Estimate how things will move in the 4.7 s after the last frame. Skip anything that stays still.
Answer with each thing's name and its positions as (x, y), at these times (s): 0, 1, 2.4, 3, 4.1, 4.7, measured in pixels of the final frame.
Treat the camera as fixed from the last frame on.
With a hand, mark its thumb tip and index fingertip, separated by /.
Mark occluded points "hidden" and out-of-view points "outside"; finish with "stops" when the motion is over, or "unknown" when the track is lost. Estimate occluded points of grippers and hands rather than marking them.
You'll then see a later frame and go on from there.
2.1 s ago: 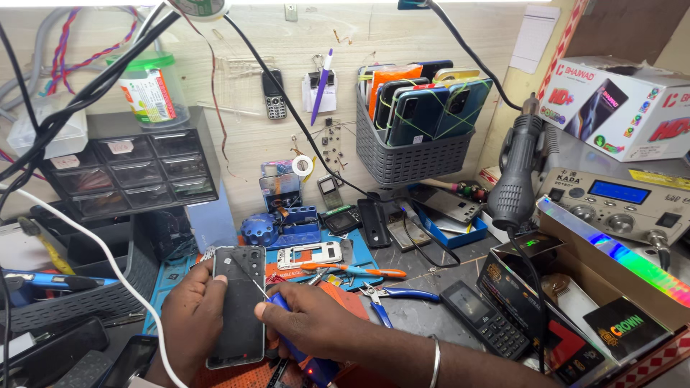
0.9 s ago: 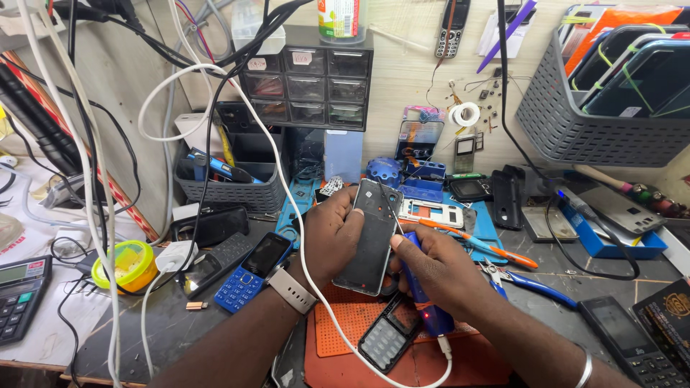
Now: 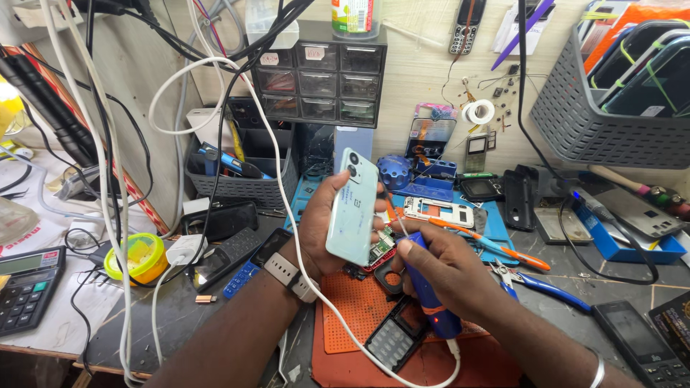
mint green smartphone body: (353, 207) (369, 215) (360, 223) stops
left hand: (342, 170)/(381, 185) (370, 188)/(379, 191) (351, 176)/(411, 197) (353, 178)/(412, 204) (353, 177)/(410, 203) (350, 176)/(404, 197)

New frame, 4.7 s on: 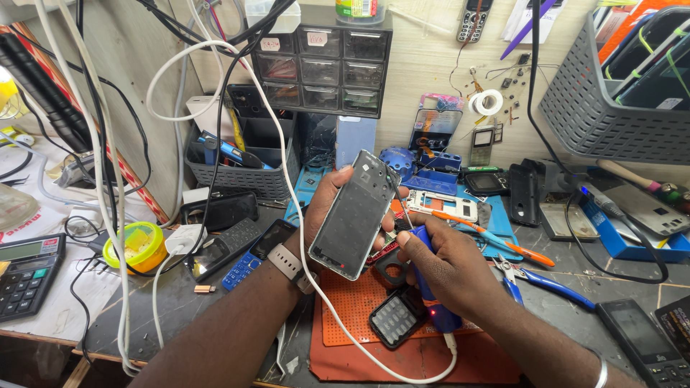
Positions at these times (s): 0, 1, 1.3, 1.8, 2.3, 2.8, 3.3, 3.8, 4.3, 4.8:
left hand: (348, 167)/(403, 190) (349, 167)/(403, 190) (349, 168)/(402, 191) (347, 167)/(400, 188) (346, 166)/(397, 188) (349, 166)/(401, 191) (350, 167)/(402, 194) (352, 167)/(404, 195) (356, 169)/(406, 197) (346, 165)/(389, 182)

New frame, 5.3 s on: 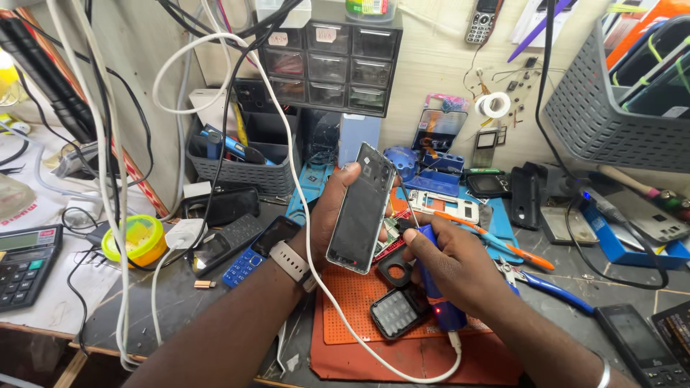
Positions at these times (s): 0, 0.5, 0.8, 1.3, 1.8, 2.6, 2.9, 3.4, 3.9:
mint green smartphone body: (361, 208) (366, 209) (366, 215) (364, 222) (363, 216) (362, 216) (362, 216) (360, 219) (368, 235)
blue corded rotary glue remover tool: (437, 281) (437, 276) (435, 276) (434, 280) (434, 278) (435, 278) (434, 278) (434, 281) (452, 256)
left hand: (352, 158)/(395, 173) (360, 164)/(405, 190) (366, 168)/(405, 187) (368, 169)/(416, 187) (367, 163)/(418, 179) (367, 163)/(417, 179) (366, 163)/(417, 179) (366, 164)/(416, 180) (374, 175)/(411, 228)
right hand: (408, 232)/(400, 223) (406, 238)/(396, 219) (407, 237)/(397, 214) (401, 241)/(393, 222) (403, 237)/(395, 215) (403, 236)/(393, 214) (403, 238)/(393, 218) (406, 237)/(399, 217) (426, 225)/(428, 200)

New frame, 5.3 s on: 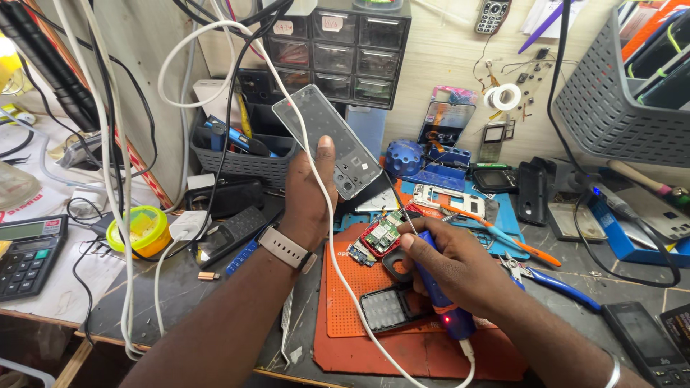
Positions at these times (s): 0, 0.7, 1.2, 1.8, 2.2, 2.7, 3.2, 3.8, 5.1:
mint green smartphone body: (328, 142) (333, 145) (332, 142) (333, 145) (335, 150) (337, 153) (339, 156) (339, 152) (361, 168)
left hand: (326, 139)/(343, 161) (331, 139)/(346, 163) (331, 140)/(346, 160) (331, 139)/(346, 158) (333, 143)/(347, 166) (335, 146)/(352, 166) (338, 149)/(354, 164) (339, 145)/(352, 165) (366, 168)/(376, 174)
right hand: (405, 240)/(396, 238) (402, 239)/(398, 235) (401, 237)/(399, 236) (402, 241)/(399, 236) (404, 240)/(396, 235) (405, 238)/(400, 232) (403, 236)/(401, 232) (402, 239)/(398, 234) (411, 242)/(405, 227)

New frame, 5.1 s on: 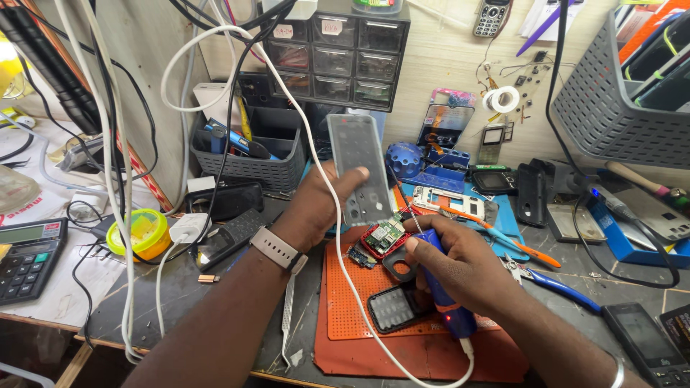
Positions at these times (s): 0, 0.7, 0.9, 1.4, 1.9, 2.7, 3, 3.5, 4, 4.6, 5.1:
mint green smartphone body: (359, 170) (392, 200) (392, 201) (392, 201) (392, 203) stops
blue corded rotary glue remover tool: (444, 286) (451, 272) (451, 273) (450, 274) stops
left hand: (364, 171)/(374, 177) (391, 208)/(394, 219) (392, 209)/(394, 219) (392, 209)/(394, 219) (393, 212)/(394, 221) (394, 213)/(394, 222) (394, 213)/(396, 221) stops
right hand: (409, 244)/(404, 229) (429, 222)/(421, 215) (427, 223)/(418, 216) (425, 225)/(414, 218) (422, 227)/(414, 220) stops

